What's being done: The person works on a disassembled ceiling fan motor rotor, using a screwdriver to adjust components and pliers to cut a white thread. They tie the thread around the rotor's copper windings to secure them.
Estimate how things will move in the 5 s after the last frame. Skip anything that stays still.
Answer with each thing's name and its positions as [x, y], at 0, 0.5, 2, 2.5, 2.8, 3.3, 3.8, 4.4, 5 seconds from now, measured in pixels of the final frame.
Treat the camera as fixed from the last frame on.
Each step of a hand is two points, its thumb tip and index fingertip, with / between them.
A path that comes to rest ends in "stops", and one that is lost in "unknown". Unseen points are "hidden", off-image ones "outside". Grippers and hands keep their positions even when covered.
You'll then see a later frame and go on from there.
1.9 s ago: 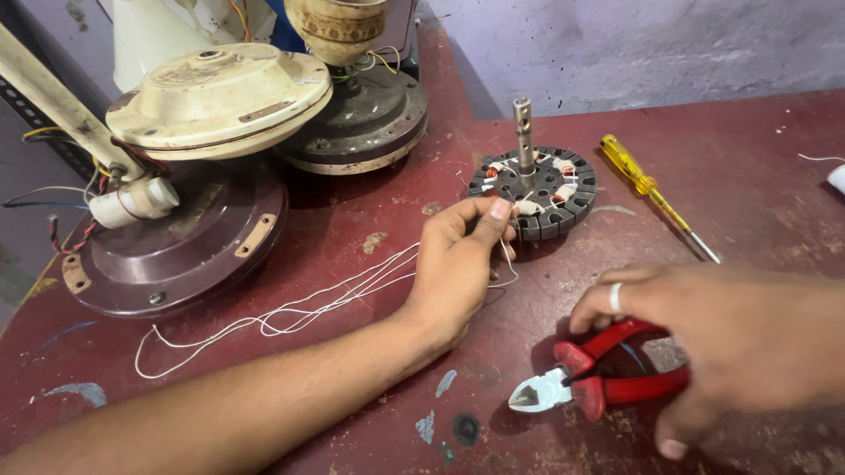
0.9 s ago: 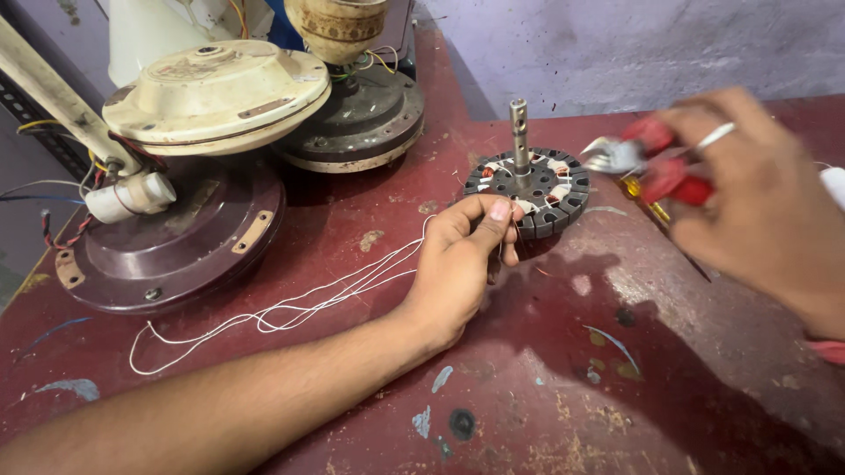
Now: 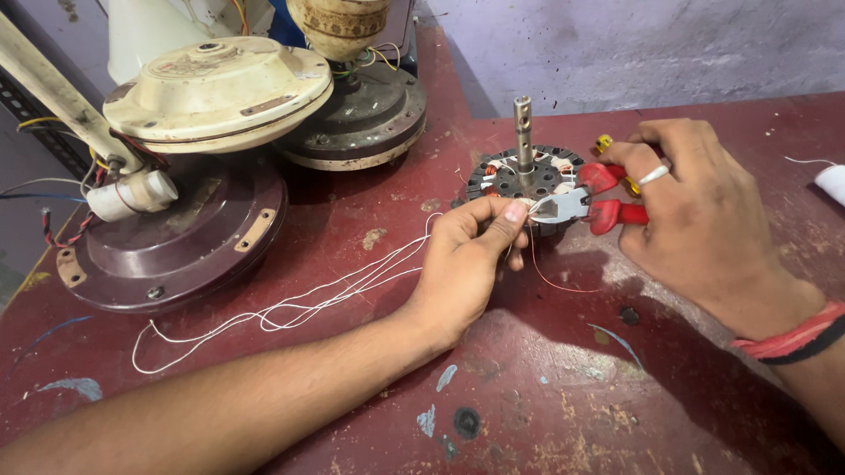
red-handled cutting pliers: [613, 201] [614, 200] [608, 210] [608, 208] [614, 203] [613, 210] [605, 224] [597, 226] [616, 221]
left hand: [521, 207]/[535, 226] [521, 208]/[535, 226] [531, 235]/[544, 227] [531, 223]/[542, 229] [531, 222]/[544, 232] [532, 225]/[543, 235] [533, 227]/[541, 237] [539, 231]/[546, 239] [547, 240]/[553, 245]
right hand: [626, 203]/[622, 154] [631, 194]/[632, 156] [623, 232]/[607, 187] [620, 218]/[615, 177] [621, 209]/[620, 169] [604, 219]/[625, 190] [594, 229]/[596, 206] [611, 248]/[595, 198] [606, 217]/[618, 186]

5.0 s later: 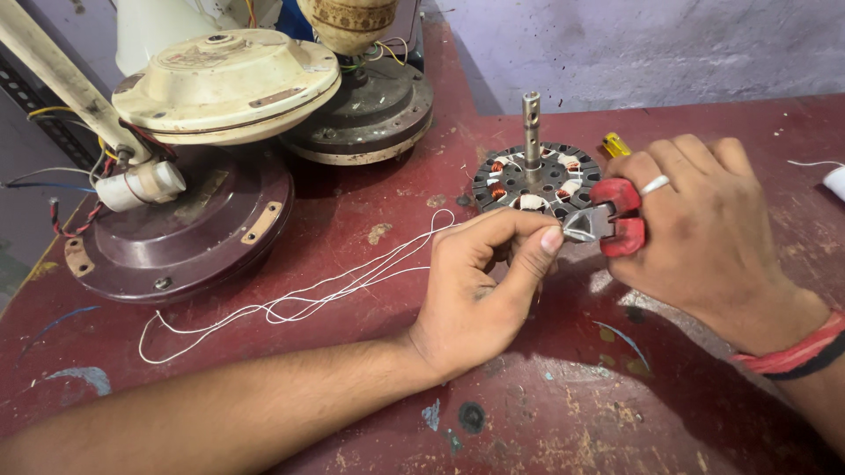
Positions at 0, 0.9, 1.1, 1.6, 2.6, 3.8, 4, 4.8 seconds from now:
red-handled cutting pliers: [623, 219] [631, 208] [631, 209] [632, 230] [714, 165] [798, 216] stops
left hand: [554, 237]/[560, 242] [561, 243]/[564, 246] [561, 243]/[564, 242] [562, 246]/[563, 247] [541, 214]/[550, 218] [532, 214]/[544, 218] [533, 216]/[545, 221] [534, 219]/[538, 228]
right hand: [613, 215]/[625, 184] [603, 200]/[622, 158] [602, 194]/[623, 167] [601, 230]/[606, 206] [709, 184]/[730, 150] [545, 256]/[542, 229] [545, 267]/[540, 241] [574, 221]/[567, 211]

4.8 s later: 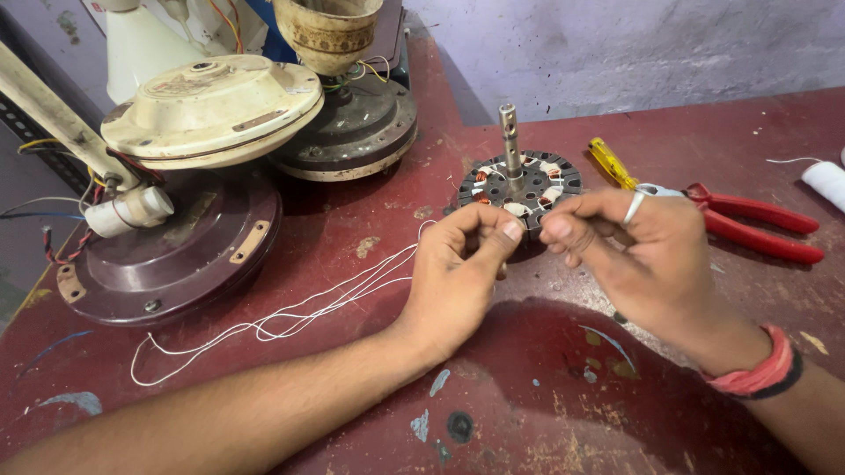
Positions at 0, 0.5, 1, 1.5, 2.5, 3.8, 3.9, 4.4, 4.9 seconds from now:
left hand: [518, 227]/[522, 236] [525, 235]/[533, 234] [529, 234]/[536, 235] [512, 226]/[530, 233] [507, 224]/[526, 224] [521, 231]/[526, 247] [520, 229]/[524, 246] [534, 244]/[533, 246] [521, 228]/[526, 243]
right hand: [556, 228]/[549, 219] [618, 164]/[602, 172] [610, 166]/[594, 175] [619, 164]/[603, 177] [542, 267]/[534, 242] [543, 257]/[550, 245] [543, 258]/[550, 246] [544, 252]/[555, 246] [540, 262]/[551, 254]

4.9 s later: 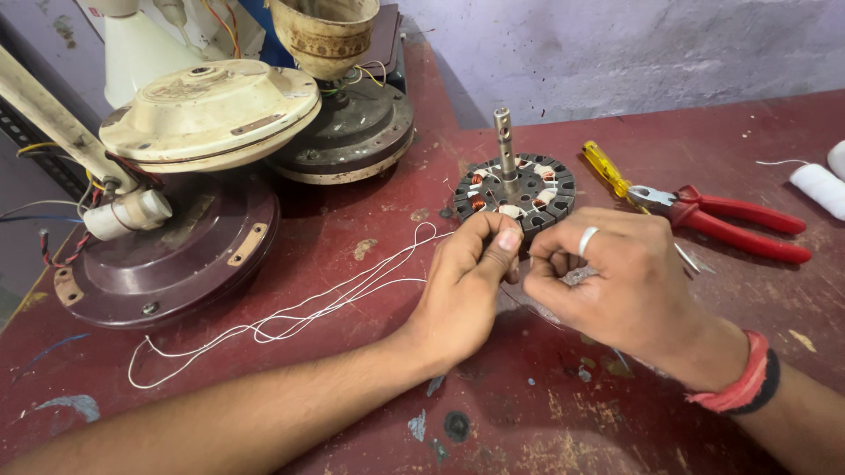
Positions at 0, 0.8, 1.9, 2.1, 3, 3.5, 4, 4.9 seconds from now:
left hand: [516, 230]/[521, 246] [520, 235]/[529, 241] [522, 248]/[523, 253] [520, 247]/[523, 252] [522, 255]/[524, 255] [514, 245]/[518, 255] [518, 243]/[524, 254] [512, 248]/[521, 266]
right hand: [535, 264]/[545, 256] [542, 261]/[538, 216] [538, 269]/[525, 235] [541, 263]/[534, 237] [574, 229]/[573, 226] [543, 254]/[532, 235] [550, 256]/[539, 235] [565, 244]/[541, 239]

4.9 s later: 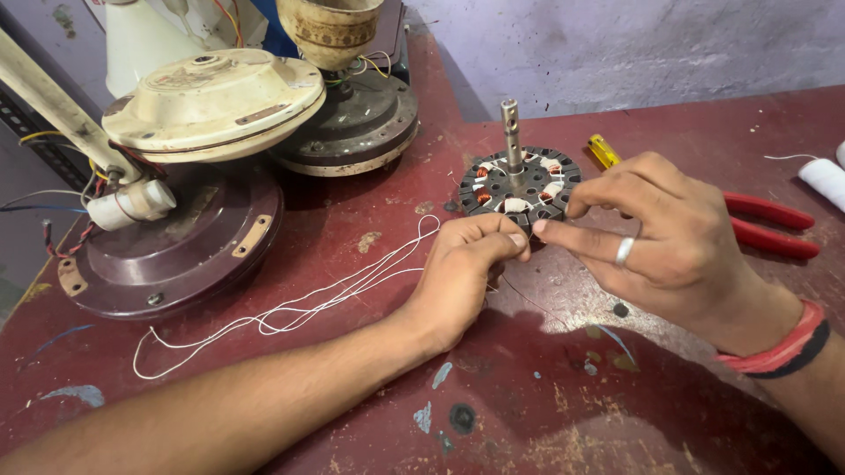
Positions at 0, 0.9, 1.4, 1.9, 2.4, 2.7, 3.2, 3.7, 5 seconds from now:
left hand: [515, 241]/[524, 259] [534, 231]/[540, 237] [522, 234]/[519, 242] [505, 218]/[507, 233] [517, 223]/[519, 237] [524, 230]/[526, 242] [528, 244]/[523, 251] [520, 228]/[525, 240] [519, 232]/[519, 241]
right hand: [569, 237]/[545, 231] [552, 240]/[548, 226] [587, 218]/[573, 228] [560, 242]/[559, 228] [554, 243]/[549, 212] [549, 247]/[539, 227] [582, 212]/[577, 226] [554, 240]/[553, 214] [588, 217]/[577, 205]

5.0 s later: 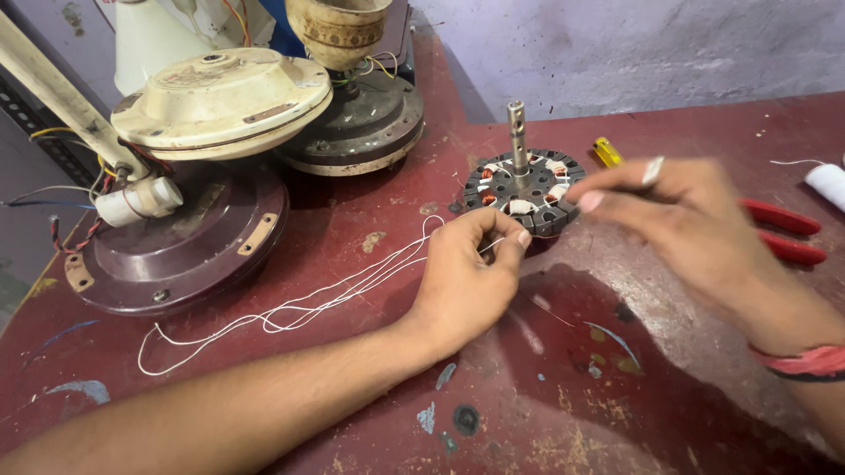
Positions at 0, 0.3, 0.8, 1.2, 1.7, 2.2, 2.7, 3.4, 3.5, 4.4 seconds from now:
left hand: [523, 234]/[523, 243] [526, 235]/[526, 247] [517, 222]/[518, 238] [526, 220]/[536, 234] [517, 224]/[525, 239] [525, 229]/[533, 243] [535, 227]/[539, 212] [536, 228]/[539, 233] [536, 229]/[541, 234] [528, 226]/[533, 235]
right hand: [593, 220]/[581, 208] [558, 252]/[548, 226] [652, 154]/[642, 158] [555, 225]/[540, 217] [614, 171]/[609, 166] [555, 222]/[548, 214] [562, 221]/[550, 212] [575, 214]/[568, 201] [572, 217]/[563, 204] [561, 244]/[554, 219]

